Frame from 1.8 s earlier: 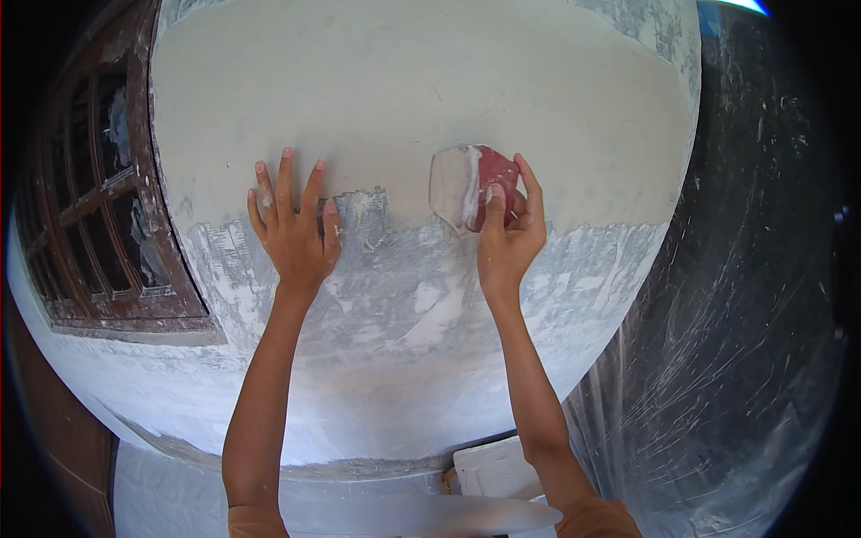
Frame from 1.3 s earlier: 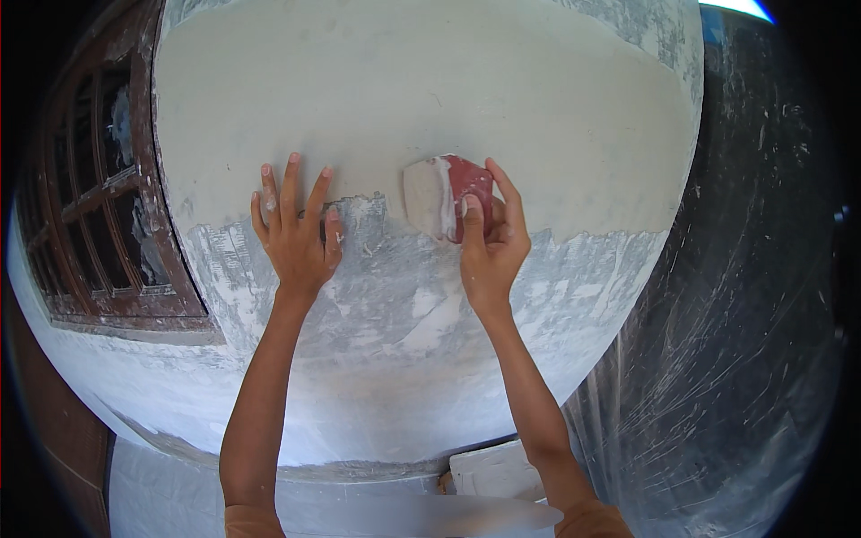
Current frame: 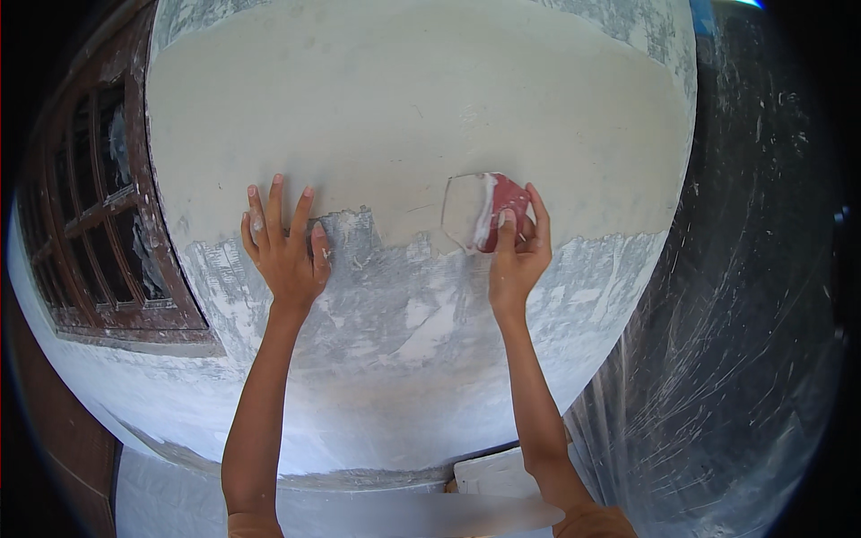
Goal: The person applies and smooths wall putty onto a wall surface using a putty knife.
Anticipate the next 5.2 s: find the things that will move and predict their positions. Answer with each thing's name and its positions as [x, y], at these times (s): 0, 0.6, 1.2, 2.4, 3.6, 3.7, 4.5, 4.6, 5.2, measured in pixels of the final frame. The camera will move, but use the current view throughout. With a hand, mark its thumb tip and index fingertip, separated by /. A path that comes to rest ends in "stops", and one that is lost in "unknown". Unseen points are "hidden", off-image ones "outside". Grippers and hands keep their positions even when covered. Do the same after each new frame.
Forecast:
red putty scraper: [486, 213] [463, 198] [511, 210] [550, 215] [544, 227] [526, 223] [559, 223] [478, 227] [445, 236]
right hand: [508, 215]/[524, 189] [497, 199]/[515, 166] [523, 211]/[543, 186] [560, 219]/[583, 197] [531, 227]/[548, 204] [533, 226]/[550, 203] [579, 229]/[600, 212] [514, 231]/[533, 205] [467, 238]/[479, 210]

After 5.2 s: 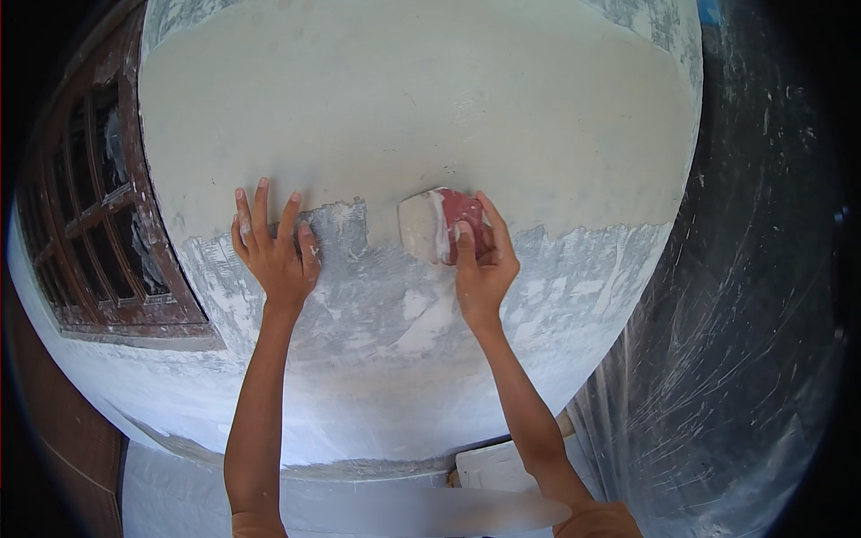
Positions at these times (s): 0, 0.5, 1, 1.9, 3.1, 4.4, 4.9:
red putty scraper: [441, 226] [519, 230] [567, 222] [499, 91] [476, 217] [478, 229] [513, 230]
right hand: [464, 228]/[476, 199] [540, 231]/[557, 209] [585, 226]/[606, 211] [518, 85]/[523, 50] [500, 222]/[519, 196] [502, 231]/[520, 203] [535, 233]/[553, 209]

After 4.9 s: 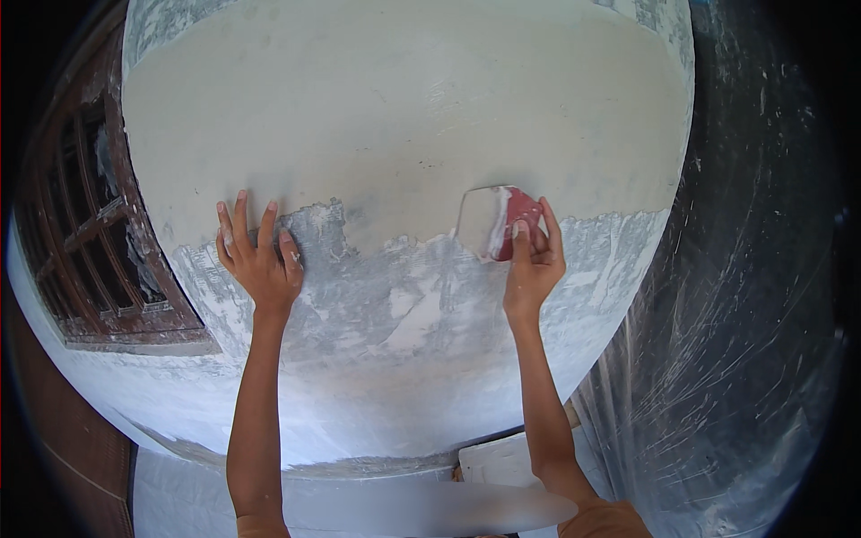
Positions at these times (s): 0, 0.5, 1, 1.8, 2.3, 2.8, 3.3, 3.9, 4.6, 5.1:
red putty scraper: [499, 223] [428, 206] [592, 225] [531, 457] [508, 493] [498, 501] [493, 505] [494, 500] [495, 424] [468, 321]
left hand: [281, 231]/[275, 199] [278, 231]/[266, 198] [322, 272]/[309, 232] [433, 491]/[421, 477] [464, 523]/[460, 517] [470, 516]/[466, 516] [472, 516]/[468, 517] [471, 518]/[467, 519] [418, 456]/[405, 442] [306, 367]/[270, 326]
right hand: [521, 226]/[539, 200] [449, 204]/[462, 172] [614, 227]/[633, 201] [538, 452]/[538, 443] [513, 490]/[506, 486] [503, 498]/[496, 497] [500, 503]/[492, 501] [498, 495]/[492, 493] [509, 422]/[508, 412] [498, 325]/[487, 308]

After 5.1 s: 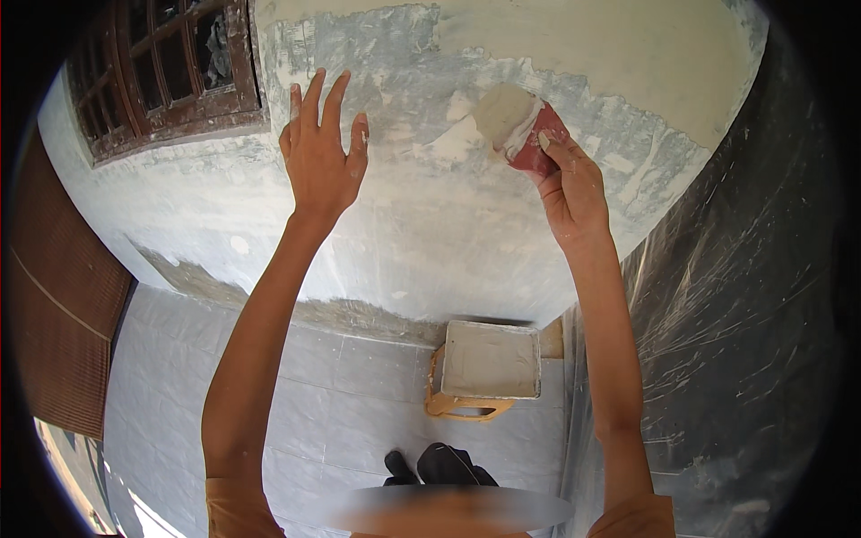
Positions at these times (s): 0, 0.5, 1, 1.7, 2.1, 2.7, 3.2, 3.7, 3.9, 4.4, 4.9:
red putty scraper: [519, 128] [478, 39] [416, 36] [416, 74] [440, 49] [442, 24] [442, 16] [477, 41] [427, 40] [481, 45] [432, 38]
left hand: [363, 117]/[347, 74] [318, 31]/outside [346, 22]/outside [344, 24]/outside [346, 8]/outside [339, 10]/outside stops
right hand: [544, 137]/[538, 125] [503, 41]/[497, 30] [423, 73]/[396, 38] [404, 105]/[389, 85] [458, 53]/[470, 25] [463, 23]/[476, 2] [461, 15]/outside [492, 41]/[510, 24] [446, 41]/[459, 18] [499, 45]/[522, 26] [454, 39]/[472, 15]

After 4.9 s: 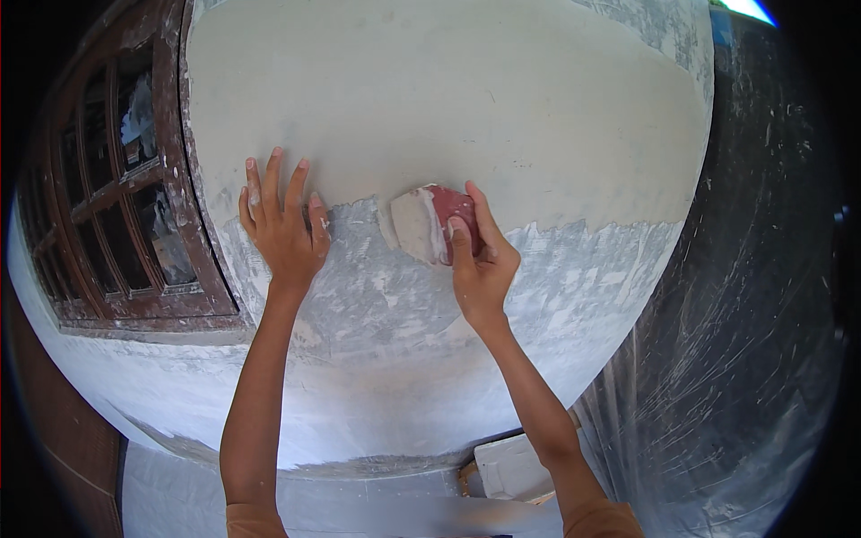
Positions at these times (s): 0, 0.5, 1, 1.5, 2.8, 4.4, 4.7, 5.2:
red putty scraper: [432, 225] [485, 218] [408, 217] [474, 187] [463, 240] [497, 216] [510, 193] [457, 178]
right hand: [457, 222]/[470, 186] [495, 214]/[511, 184] [436, 210]/[447, 176] [503, 182]/[517, 151] [487, 239]/[500, 207] [522, 212]/[538, 184] [523, 187]/[539, 162] [485, 171]/[499, 142]

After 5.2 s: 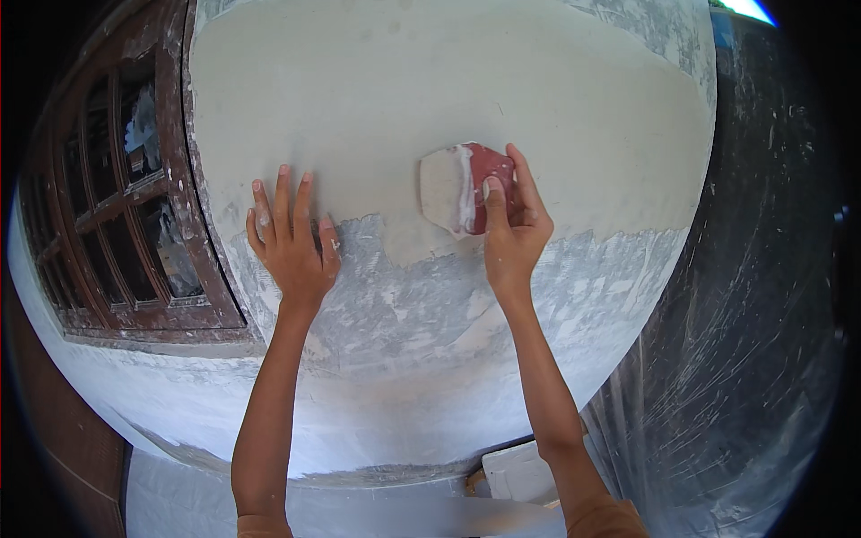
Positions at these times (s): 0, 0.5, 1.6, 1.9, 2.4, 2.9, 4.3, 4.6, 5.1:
red putty scraper: [465, 190] [415, 225] [536, 232] [432, 221] [439, 220] [448, 196] [540, 225] [471, 238] [422, 245]
right hand: [494, 182]/[507, 152] [456, 212]/[465, 178] [553, 232]/[568, 208] [471, 218]/[483, 183] [481, 212]/[495, 179] [484, 187]/[502, 156] [559, 228]/[576, 203] [495, 236]/[511, 207] [452, 244]/[465, 209]

